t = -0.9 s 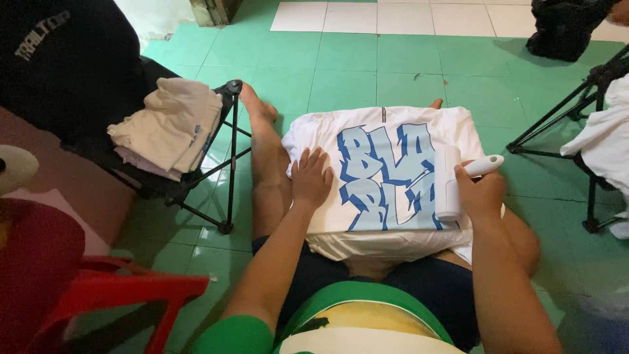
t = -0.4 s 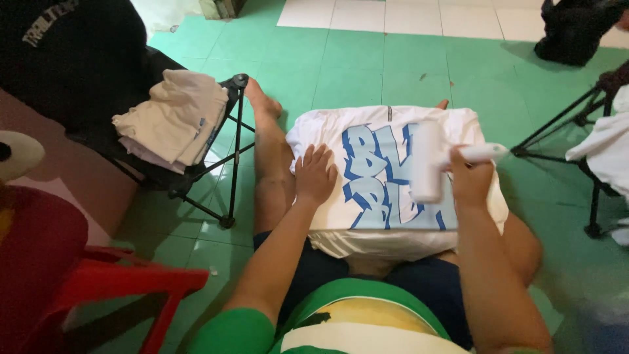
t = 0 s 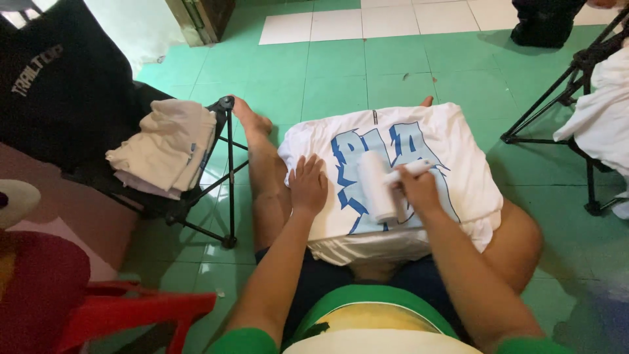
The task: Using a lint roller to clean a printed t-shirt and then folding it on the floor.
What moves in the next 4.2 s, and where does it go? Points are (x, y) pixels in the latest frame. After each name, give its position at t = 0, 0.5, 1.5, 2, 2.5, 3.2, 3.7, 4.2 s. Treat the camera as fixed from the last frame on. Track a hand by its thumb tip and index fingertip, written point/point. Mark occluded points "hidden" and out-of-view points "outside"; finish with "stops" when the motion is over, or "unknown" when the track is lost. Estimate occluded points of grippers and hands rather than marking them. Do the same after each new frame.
white lint roller: (382, 185) (437, 165) (407, 149) (409, 174) (540, 185) (537, 204) (534, 222) (534, 222)
left hand: (321, 173)/(323, 162) (321, 173)/(321, 162) (323, 171)/(322, 160) (323, 171)/(323, 160) (322, 171)/(317, 155) (369, 242)/(373, 214) (351, 232)/(355, 208) (304, 211)/(313, 200)
right hand: (398, 167)/(396, 172) (461, 152)/(465, 157) (431, 133)/(433, 139) (426, 156)/(429, 167) (546, 197)/(550, 191) (519, 188)/(522, 179) (384, 223)/(376, 194) (459, 196)/(450, 189)

